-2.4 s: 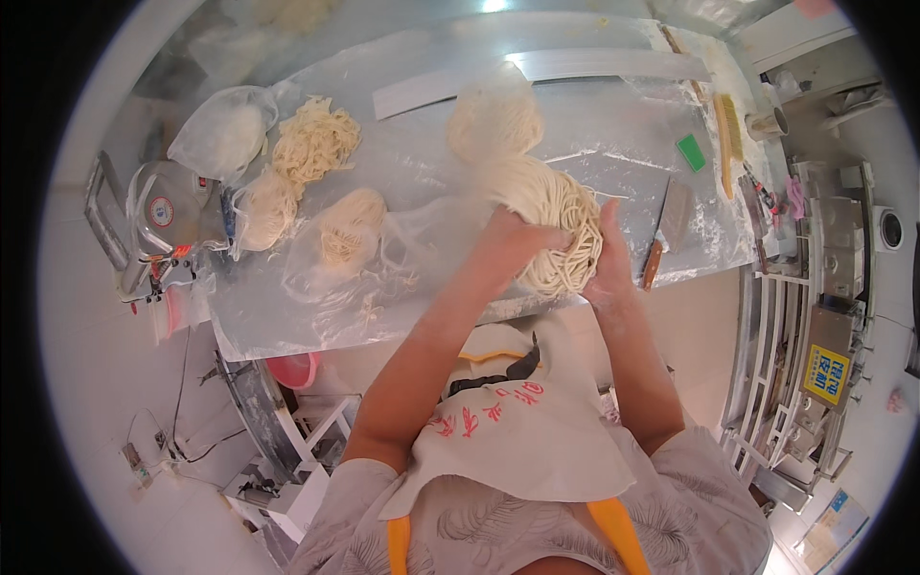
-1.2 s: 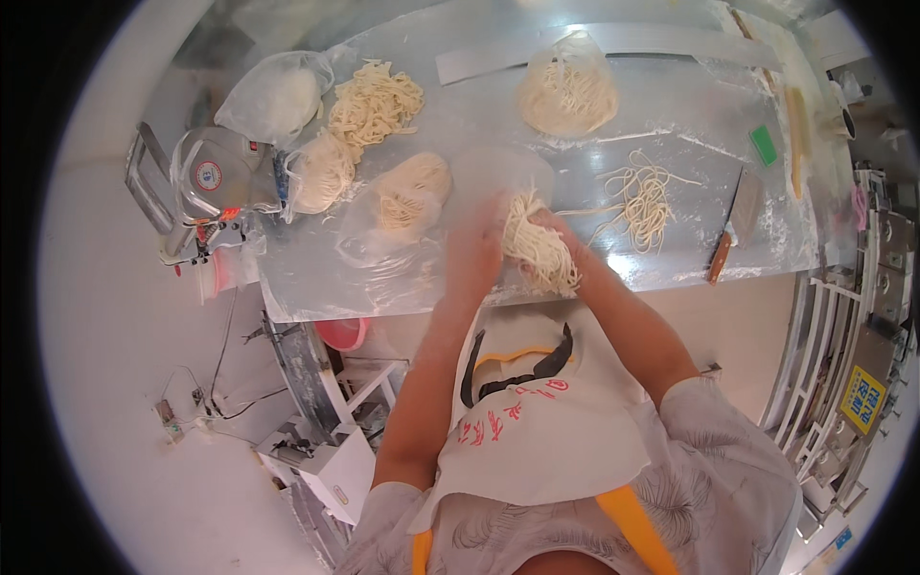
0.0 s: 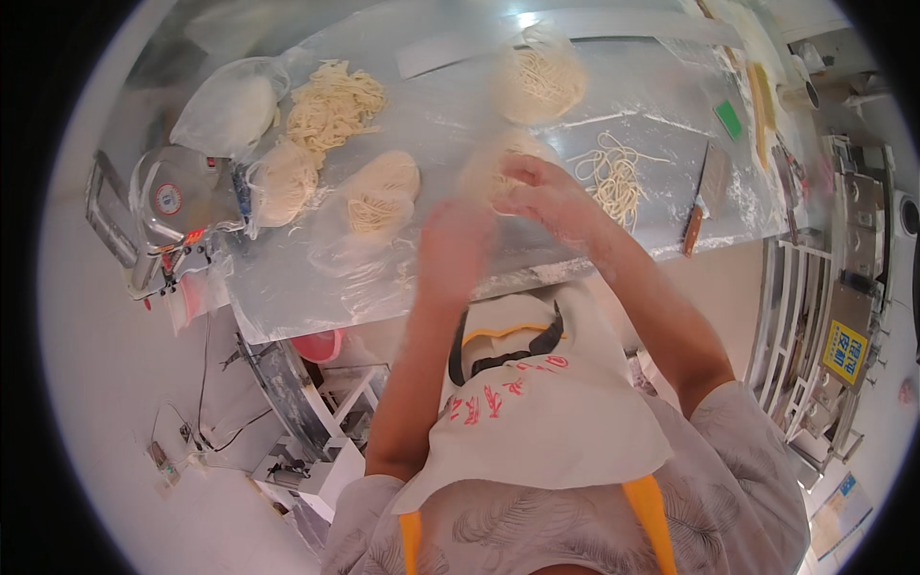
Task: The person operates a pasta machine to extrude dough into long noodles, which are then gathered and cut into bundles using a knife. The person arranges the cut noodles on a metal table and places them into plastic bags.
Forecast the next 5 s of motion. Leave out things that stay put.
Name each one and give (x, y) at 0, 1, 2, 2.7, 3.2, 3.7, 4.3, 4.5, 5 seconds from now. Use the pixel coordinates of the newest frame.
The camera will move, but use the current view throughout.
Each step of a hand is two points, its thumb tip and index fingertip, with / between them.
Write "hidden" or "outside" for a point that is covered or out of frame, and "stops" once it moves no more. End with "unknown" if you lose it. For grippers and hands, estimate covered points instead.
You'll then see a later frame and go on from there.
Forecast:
large bundle of noodles: (510, 165) (489, 170) (489, 170) (489, 170) (489, 170) (496, 171) (482, 175) (471, 158) (471, 158)
clear plastic bag: (500, 175) (492, 176) (491, 172) (483, 177) (487, 176) (499, 173) (479, 172) (469, 159) (466, 159)
small bunch of loose noodles: (615, 180) (577, 168) (481, 184) hidden hidden hidden hidden hidden hidden
left hand: (461, 207)/(465, 203) (437, 209)/(439, 205) (450, 199)/(450, 181) (435, 194)/(441, 187) (444, 199)/(448, 193) (456, 202)/(462, 201) (402, 160)/(407, 161) (404, 167)/(410, 166) (420, 290)/(419, 286)
right hand: (513, 187)/(511, 160) (577, 199)/(576, 167) (484, 158)/(473, 159) (506, 213)/(514, 188) (508, 192)/(509, 177) (536, 146)/(543, 126) (535, 110)/(528, 118) (534, 141)/(534, 143) (476, 223)/(476, 215)

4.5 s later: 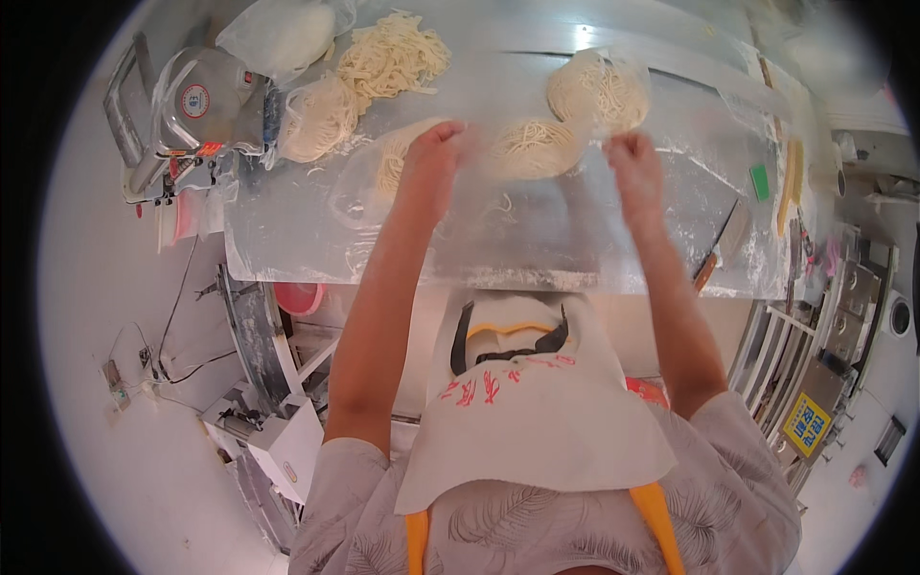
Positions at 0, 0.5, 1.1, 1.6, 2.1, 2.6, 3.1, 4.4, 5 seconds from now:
large bundle of noodles: (532, 148) (532, 148) (532, 148) (532, 148) (532, 148) (532, 148) (523, 149) (605, 212) (664, 227)
clear plastic bag: (529, 148) (526, 148) (526, 148) (526, 148) (526, 148) (526, 148) (526, 149) (609, 210) (670, 225)
oblong bag of noodles: (391, 165) (391, 165) (391, 165) (391, 165) (414, 161) (421, 170) (431, 198) (563, 197) (629, 198)
round bag of noodles: (598, 92) (598, 92) (598, 92) (598, 92) (598, 92) (598, 92) (598, 92) (598, 92) (621, 101)
left hand: (470, 135)/(474, 136) (438, 263)/(436, 259) (419, 261)/(415, 258) (411, 253)/(410, 250) (363, 198)/(364, 199) (367, 179)/(382, 188) (398, 194)/(398, 209) (589, 142)/(574, 131) (625, 68)/(628, 70)
right hand: (600, 152)/(597, 153) (508, 213)/(511, 205) (420, 178)/(418, 170) (424, 221)/(421, 215) (448, 167)/(458, 143) (396, 192)/(394, 185) (539, 150)/(556, 142) (587, 237)/(595, 256) (646, 243)/(656, 270)

